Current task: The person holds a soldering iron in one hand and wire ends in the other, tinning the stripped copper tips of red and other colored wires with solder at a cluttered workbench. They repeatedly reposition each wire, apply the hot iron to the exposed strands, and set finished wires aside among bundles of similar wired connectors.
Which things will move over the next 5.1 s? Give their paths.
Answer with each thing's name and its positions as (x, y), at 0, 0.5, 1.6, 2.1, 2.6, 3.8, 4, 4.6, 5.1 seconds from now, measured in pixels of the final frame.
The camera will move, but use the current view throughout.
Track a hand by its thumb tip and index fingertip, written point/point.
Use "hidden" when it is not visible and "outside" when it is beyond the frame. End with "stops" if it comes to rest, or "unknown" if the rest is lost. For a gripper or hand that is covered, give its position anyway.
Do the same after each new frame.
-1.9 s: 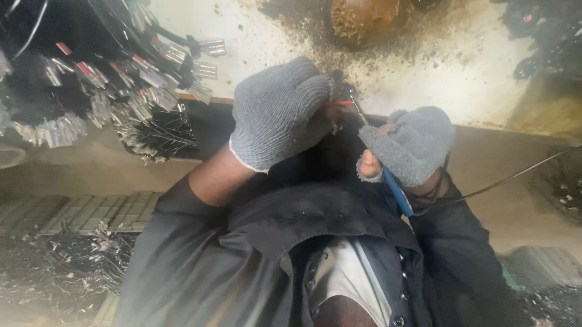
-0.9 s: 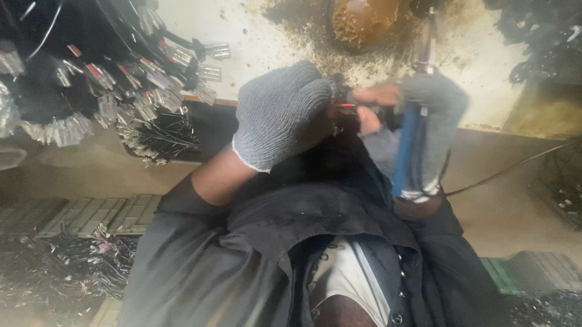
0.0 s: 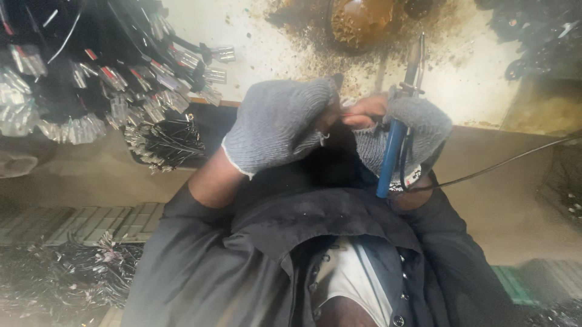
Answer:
blue-handled soldering iron: (403, 114) (415, 101) (440, 99) (434, 102) (429, 126) (378, 116) (379, 117) (380, 159) (368, 161)
black cable with red and green leads and round connector: (338, 111) (339, 100) (298, 33) (299, 35) (331, 134) (335, 100) stops
left hand: (329, 119)/(323, 106) (333, 115)/(336, 106) (316, 35)/(303, 37) (318, 34)/(305, 40) (339, 157)/(327, 150) (327, 103)/(322, 105) (329, 99)/(321, 103) (334, 103)/(323, 101) (336, 104)/(325, 104)
right hand: (347, 113)/(350, 117) (351, 108)/(357, 106) (379, 86)/(386, 92) (375, 88)/(382, 91) (361, 125)/(376, 100) (344, 110)/(350, 98) (350, 120)/(350, 94) (362, 150)/(365, 138) (360, 152)/(360, 155)

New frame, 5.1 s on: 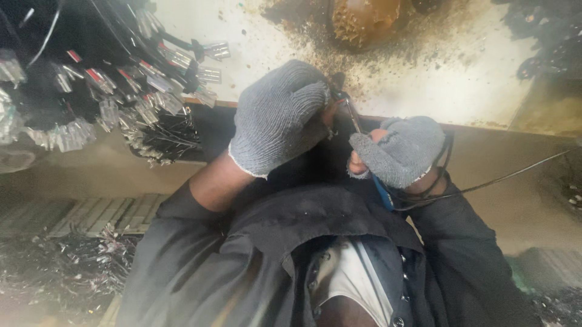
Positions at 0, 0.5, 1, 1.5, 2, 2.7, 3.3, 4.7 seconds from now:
blue-handled soldering iron: (370, 159) (382, 159) (373, 159) (377, 161) (502, 53) (423, 108) (387, 125) (414, 102)
small round black contact disc: hidden hidden hidden hidden hidden (380, 82) (384, 69) hidden
right hand: (362, 151)/(362, 153) (359, 155)/(367, 151) (359, 148)/(366, 150) (366, 146)/(369, 130) (491, 52)/(509, 2) (384, 92)/(394, 87) (381, 96)/(380, 98) (393, 80)/(408, 59)

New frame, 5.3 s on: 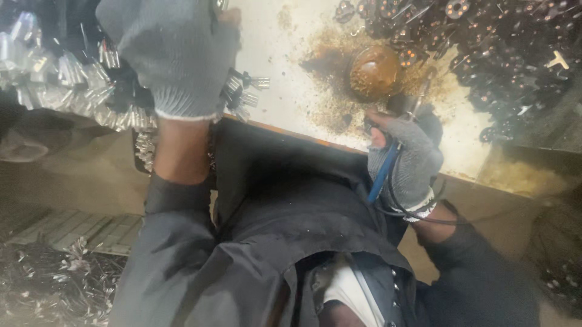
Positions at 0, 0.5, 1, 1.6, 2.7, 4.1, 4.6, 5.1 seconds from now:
blue-handled soldering iron: (398, 141) (434, 164) (443, 176) (419, 172) (416, 164) (391, 150) (389, 155) (387, 191)
black cable with red and green leads: hidden (225, 153) (342, 173) (353, 166) (339, 170) (334, 85) (331, 142) (347, 143)
small round black contact disc: hidden (367, 125) (367, 125) (367, 125) (367, 125) (366, 125) (350, 137) hidden
left hand: (216, 17)/(201, 7) (243, 137)/(250, 80) (276, 194)/(293, 179) (347, 172)/(342, 163) (346, 177)/(337, 166) (342, 95)/(326, 91) (332, 149)/(327, 139) (340, 145)/(332, 141)
right hand: (378, 127)/(377, 115) (384, 144)/(399, 131) (391, 169)/(400, 162) (357, 170)/(359, 164) (353, 172)/(363, 168) (371, 136)/(373, 121) (357, 147)/(366, 134) (366, 186)/(380, 167)

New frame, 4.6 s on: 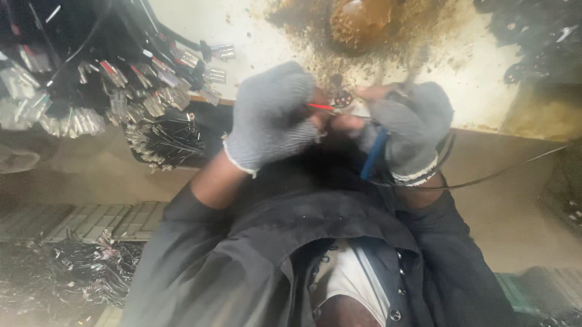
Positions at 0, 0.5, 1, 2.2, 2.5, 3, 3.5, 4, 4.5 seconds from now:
blue-handled soldering iron: (391, 114) (393, 153) (389, 160) (383, 163) (376, 167) (378, 168) (384, 160) (376, 164) (388, 158)
black cable with red and green leads: (320, 107) (340, 105) (340, 101) stops
left hand: (322, 116)/(314, 105) (332, 109)/(322, 106) (342, 109)/(323, 100) (334, 106)/(324, 99) (330, 108)/(323, 99) (332, 108)/(328, 97) (337, 100)/(326, 96) (336, 99)/(325, 95) (328, 102)/(326, 95)
right hand: (351, 110)/(361, 91) (368, 151)/(383, 125) (361, 154)/(370, 136) (360, 153)/(364, 139) (358, 151)/(361, 140) (357, 154)/(359, 146) (357, 154)/(364, 143) (359, 152)/(364, 145) (368, 148)/(376, 136)

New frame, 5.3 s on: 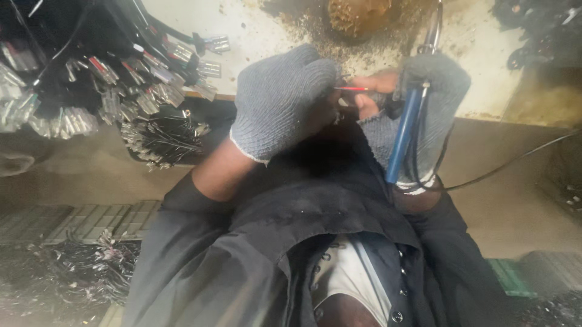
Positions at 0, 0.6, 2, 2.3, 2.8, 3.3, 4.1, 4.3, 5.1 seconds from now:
blue-handled soldering iron: (416, 93) (427, 99) (450, 95) (440, 95) (434, 118) (380, 105) (385, 100) (392, 109) (374, 147)
black cable with red and green leads: (344, 89) (345, 97) (302, 16) (301, 13) (328, 127) (335, 95) (339, 80) stops
small round black contact disc: hidden hidden outside (323, 16) (351, 98) (342, 93) (342, 76) stops
left hand: (332, 92)/(329, 83) (341, 114)/(335, 87) (321, 28)/(307, 16) (324, 15)/(310, 15) (340, 152)/(323, 141) (335, 110)/(324, 105) (340, 81)/(335, 80) (339, 80)/(327, 82) (332, 96)/(326, 83)
right hand: (360, 98)/(361, 85) (361, 97)/(364, 90) (388, 69)/(397, 70) (383, 80)/(387, 81) (358, 115)/(381, 89) (342, 98)/(340, 81) (344, 86)/(349, 68) (351, 121)/(364, 87) (357, 136)/(358, 124)

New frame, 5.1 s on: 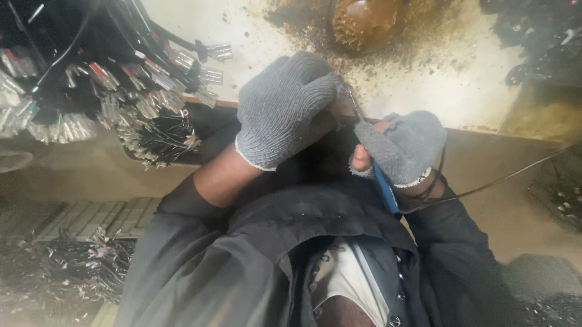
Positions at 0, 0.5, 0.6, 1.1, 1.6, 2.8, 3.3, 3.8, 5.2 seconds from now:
blue-handled soldering iron: (373, 156) (369, 154) (368, 150) (384, 155) (402, 149) (532, 54) (429, 91) (429, 93) (407, 116)
black cable with red and green leads: (340, 91) (340, 90) (340, 89) (342, 91) (343, 91) (343, 85) (343, 85) (344, 85) (340, 107)
small round black contact disc: (345, 90) (346, 90) (346, 89) (347, 90) (347, 89) (348, 86) (349, 85) (348, 86) (366, 103)
left hand: (333, 106)/(328, 92) (331, 96)/(325, 94) (334, 93)/(328, 93) (337, 92)/(328, 92) (335, 90)/(330, 93) (337, 92)/(332, 95) (340, 87)/(329, 93) (338, 87)/(328, 93) (304, 119)/(315, 85)
right hand: (356, 145)/(358, 132) (358, 143)/(358, 140) (360, 136)/(362, 148) (363, 148)/(373, 134) (379, 146)/(391, 123) outside (399, 72)/(411, 70) (392, 85)/(409, 71) (356, 103)/(370, 87)

